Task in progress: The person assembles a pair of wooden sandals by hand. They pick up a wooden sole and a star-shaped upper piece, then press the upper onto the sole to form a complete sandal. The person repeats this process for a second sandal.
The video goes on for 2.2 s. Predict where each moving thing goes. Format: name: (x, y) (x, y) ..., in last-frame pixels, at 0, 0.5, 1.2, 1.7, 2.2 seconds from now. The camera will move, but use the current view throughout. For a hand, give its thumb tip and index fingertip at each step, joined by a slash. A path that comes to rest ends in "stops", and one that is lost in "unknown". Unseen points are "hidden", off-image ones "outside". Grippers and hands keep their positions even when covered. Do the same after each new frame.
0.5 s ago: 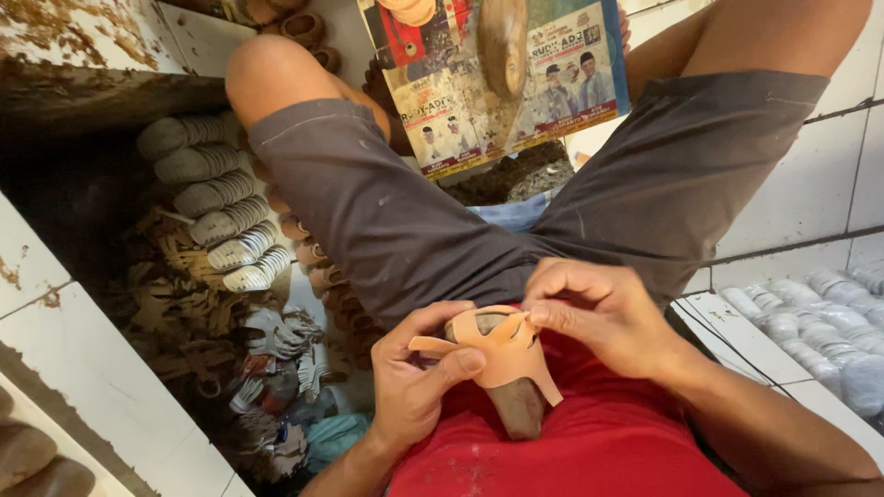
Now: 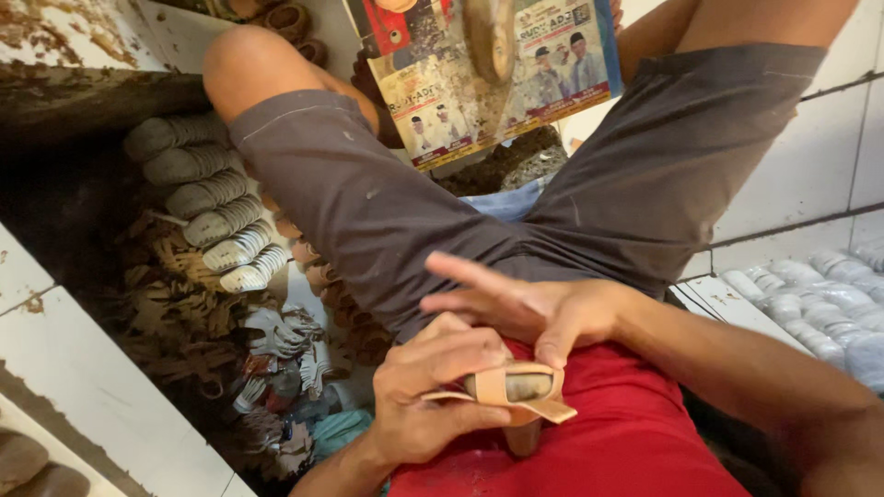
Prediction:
wooden sandal sole form: (517, 403) (513, 372) (523, 400) (545, 371) (546, 377)
tan star-shaped sandal upper: (517, 391) (512, 345) (544, 378) (555, 327) (560, 342)
left hand: (506, 416)/(494, 352) (502, 350)/(497, 303) (538, 417)/(534, 354) (554, 347)/(527, 296) (530, 323)/(537, 303)
right hand: (554, 362)/(436, 265) (559, 311)/(555, 300) (570, 356)/(481, 270) (587, 341)/(583, 224) (602, 356)/(585, 221)

